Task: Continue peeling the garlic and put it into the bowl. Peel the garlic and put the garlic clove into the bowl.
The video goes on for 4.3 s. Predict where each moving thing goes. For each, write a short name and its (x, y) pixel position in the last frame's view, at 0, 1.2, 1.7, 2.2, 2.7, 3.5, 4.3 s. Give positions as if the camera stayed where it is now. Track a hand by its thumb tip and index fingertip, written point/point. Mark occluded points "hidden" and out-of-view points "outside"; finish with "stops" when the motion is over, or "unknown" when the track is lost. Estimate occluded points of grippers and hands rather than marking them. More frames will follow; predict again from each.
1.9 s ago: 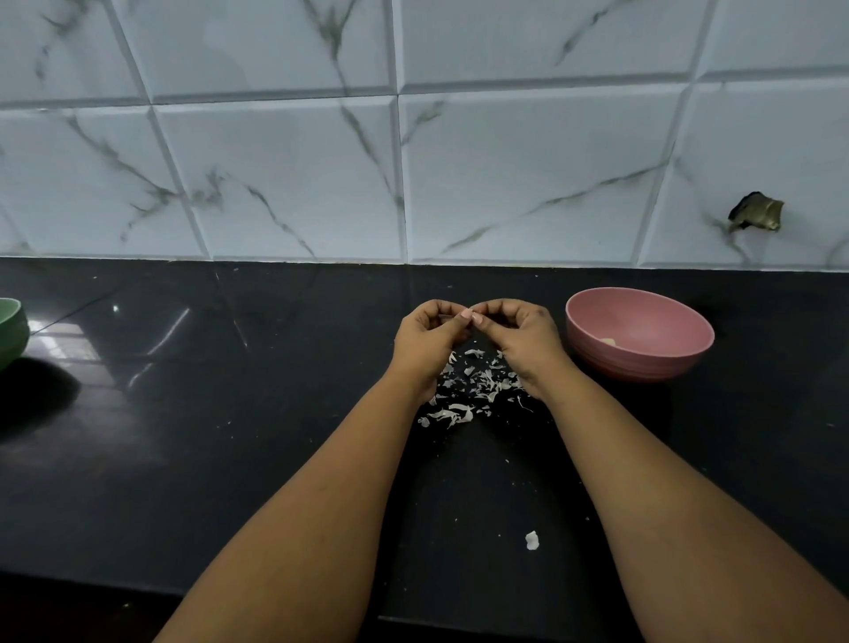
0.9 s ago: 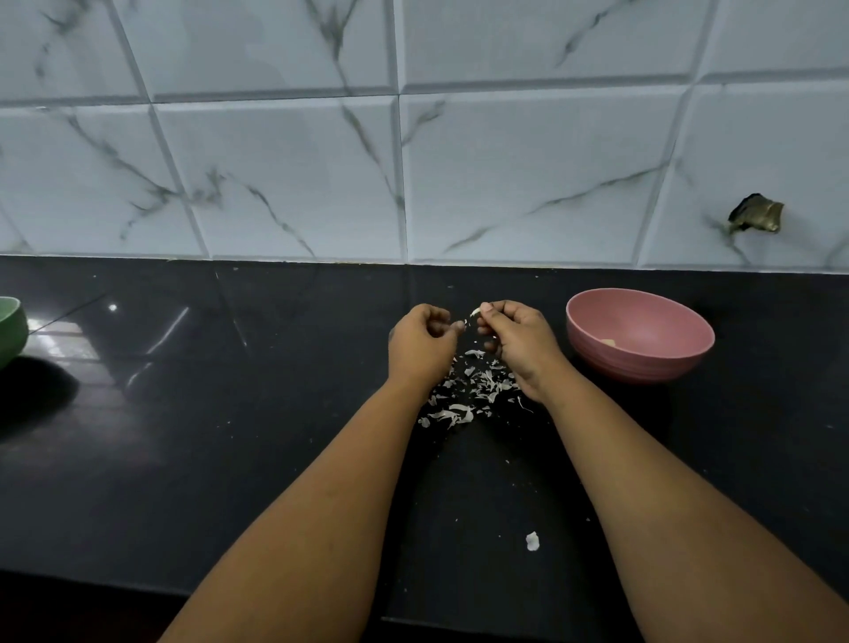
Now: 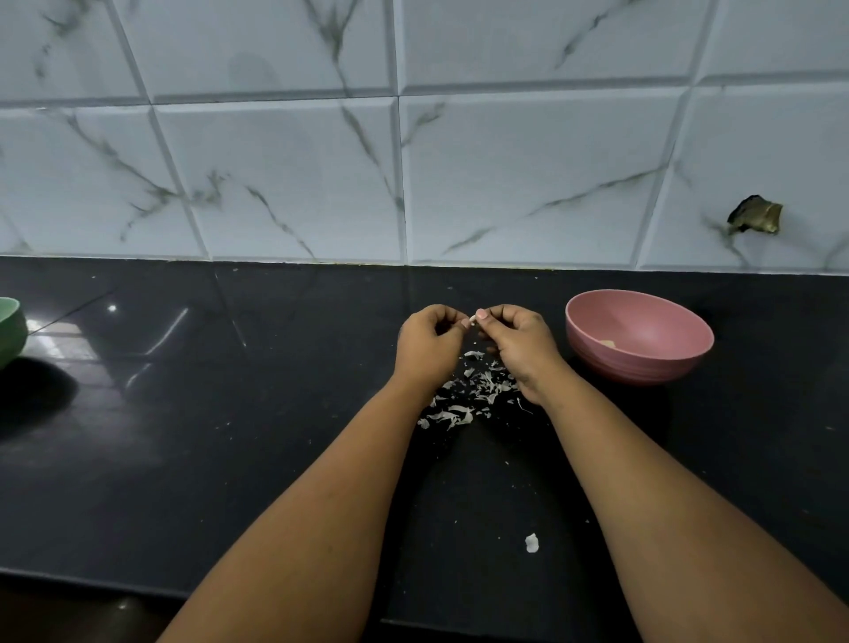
small garlic clove: (472, 320) (467, 309) (492, 311) (470, 322) (490, 326) hidden hidden
left hand: (465, 319)/(466, 325) (462, 314)/(477, 311) (451, 315)/(458, 323) (458, 322)/(446, 353) (457, 329)/(461, 327) (478, 345)/(484, 336) (430, 351)/(418, 336)
right hand: (473, 311)/(468, 322) (470, 310)/(467, 308) (486, 309)/(484, 316) (475, 321)/(490, 322) (497, 326)/(488, 313) (625, 291)/(610, 279) (468, 342)/(456, 323)

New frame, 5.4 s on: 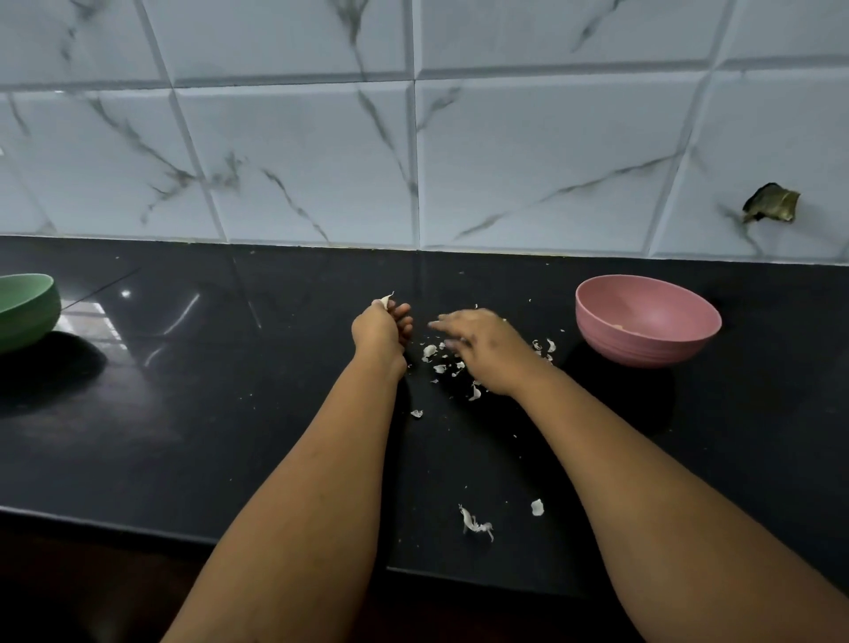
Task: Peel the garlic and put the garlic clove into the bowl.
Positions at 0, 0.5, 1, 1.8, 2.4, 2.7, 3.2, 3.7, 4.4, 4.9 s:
plump white garlic clove: (385, 302) (431, 308) (468, 315) (452, 319) (440, 321) (483, 324) (479, 307) (484, 298) (480, 299) (479, 303)
small pale garlic piece: hidden (506, 329) (497, 305) (499, 295) stops
left hand: (381, 310)/(396, 307) (434, 303)/(433, 304) (474, 317)/(471, 314) (460, 314)/(445, 325) (461, 313)/(457, 308) (463, 302)/(442, 332) (470, 308)/(478, 304) (486, 306)/(487, 302) (490, 310)/(482, 308) (484, 318)/(480, 312)
right hand: (451, 344)/(434, 327) (509, 327)/(492, 331) (497, 306)/(491, 296) (481, 321)/(479, 323) (476, 340)/(480, 345) (482, 329)/(483, 309) (481, 308)/(484, 298) (484, 300)/(490, 296) (481, 303)/(485, 296) (483, 302)/(482, 301)

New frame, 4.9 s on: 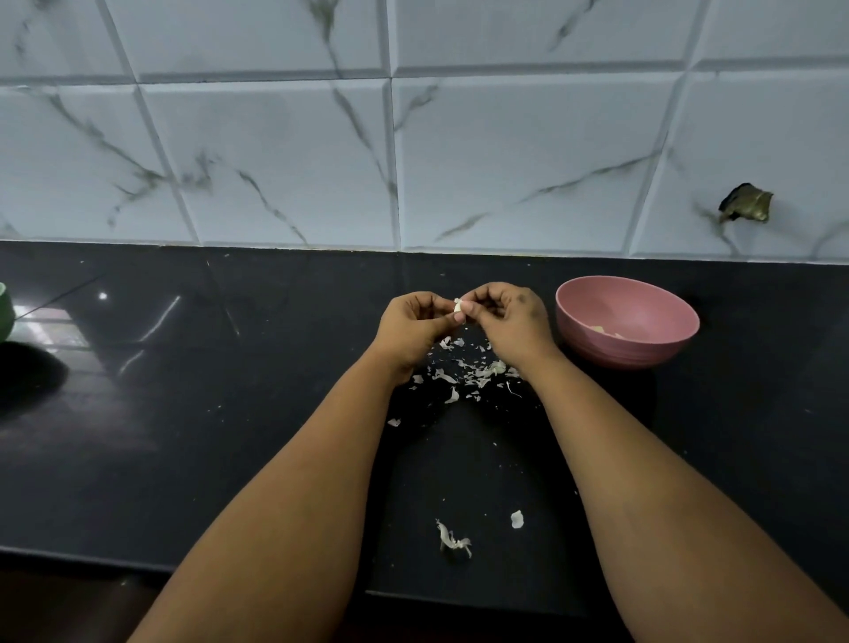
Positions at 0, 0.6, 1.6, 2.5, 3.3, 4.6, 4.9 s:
left hand: (464, 321)/(459, 315) (453, 312)/(464, 312) (454, 318)/(460, 322) (447, 302)/(454, 300) (446, 306)/(455, 311) (449, 298)/(454, 315) (449, 297)/(454, 313)
right hand: (462, 306)/(461, 304) (466, 307)/(464, 297) (468, 312)/(467, 310) (477, 307)/(482, 309) (463, 305)/(461, 293) (463, 305)/(461, 312) (460, 301)/(464, 309)

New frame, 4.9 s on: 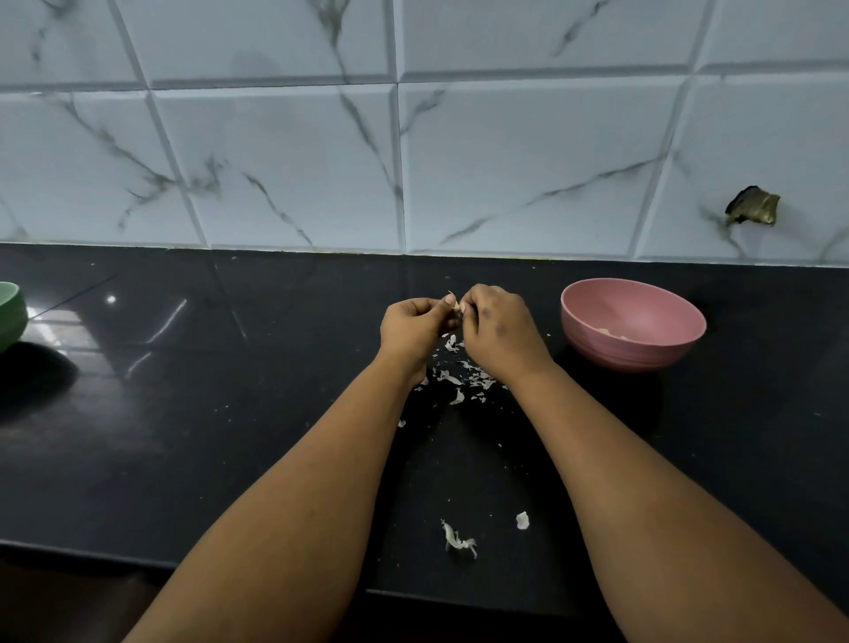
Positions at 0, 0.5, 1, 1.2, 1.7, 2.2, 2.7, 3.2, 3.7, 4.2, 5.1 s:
left hand: (454, 299)/(459, 315) (458, 298)/(467, 302) (449, 291)/(466, 288) (447, 297)/(462, 301) (464, 297)/(468, 316) (463, 302)/(456, 308) (449, 305)/(456, 304) (437, 304)/(449, 304) (453, 297)/(456, 301) (449, 301)/(453, 304) (439, 300)/(434, 336)
right hand: (465, 302)/(469, 311) (478, 289)/(470, 296) (485, 298)/(488, 327) (486, 315)/(483, 300) (471, 311)/(460, 302) (474, 303)/(468, 281) (459, 310)/(462, 300) (448, 320)/(452, 302) (460, 310)/(458, 300) (456, 317)/(457, 302) (464, 302)/(462, 303)

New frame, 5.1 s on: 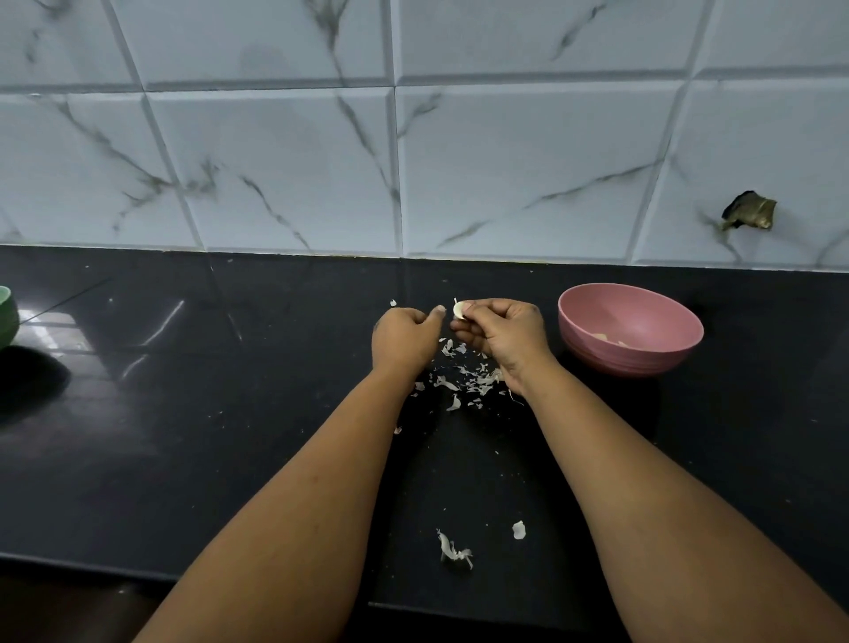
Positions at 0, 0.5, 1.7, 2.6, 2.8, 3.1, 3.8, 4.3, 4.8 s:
left hand: (436, 305)/(431, 342) (466, 312)/(461, 318) (463, 321)/(463, 314) (460, 310)/(461, 313) (461, 310)/(462, 311) (461, 314)/(464, 314) (459, 311)/(462, 312) (463, 312)/(462, 314) (460, 324)/(464, 323)

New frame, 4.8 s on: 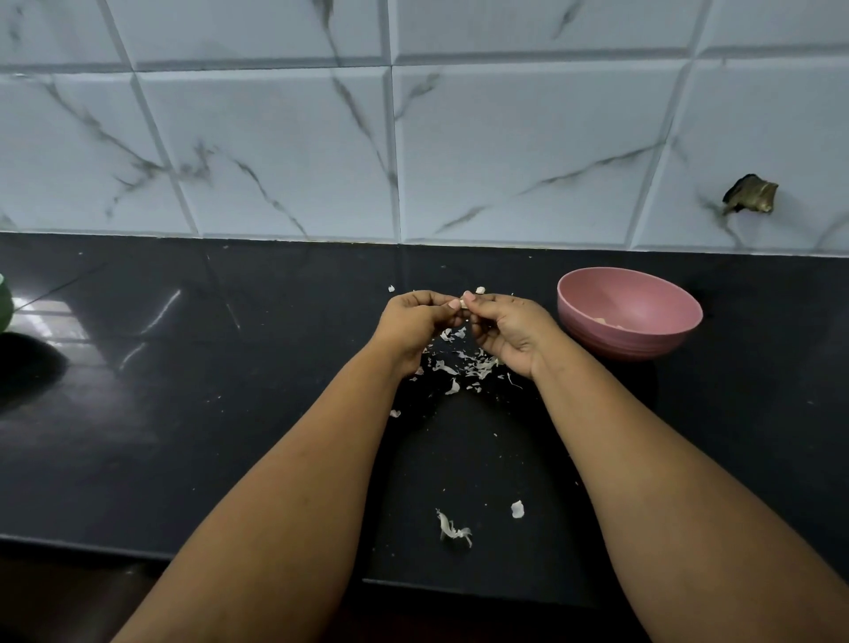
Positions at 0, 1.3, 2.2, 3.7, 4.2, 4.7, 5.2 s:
left hand: (459, 308)/(462, 307) (451, 306)/(463, 308) (443, 277)/(438, 295) (453, 294)/(456, 296) (445, 293)/(451, 296) (448, 290)/(451, 295) (445, 294)/(459, 293)
right hand: (459, 298)/(463, 302) (459, 301)/(453, 305) (461, 300)/(457, 289) stops

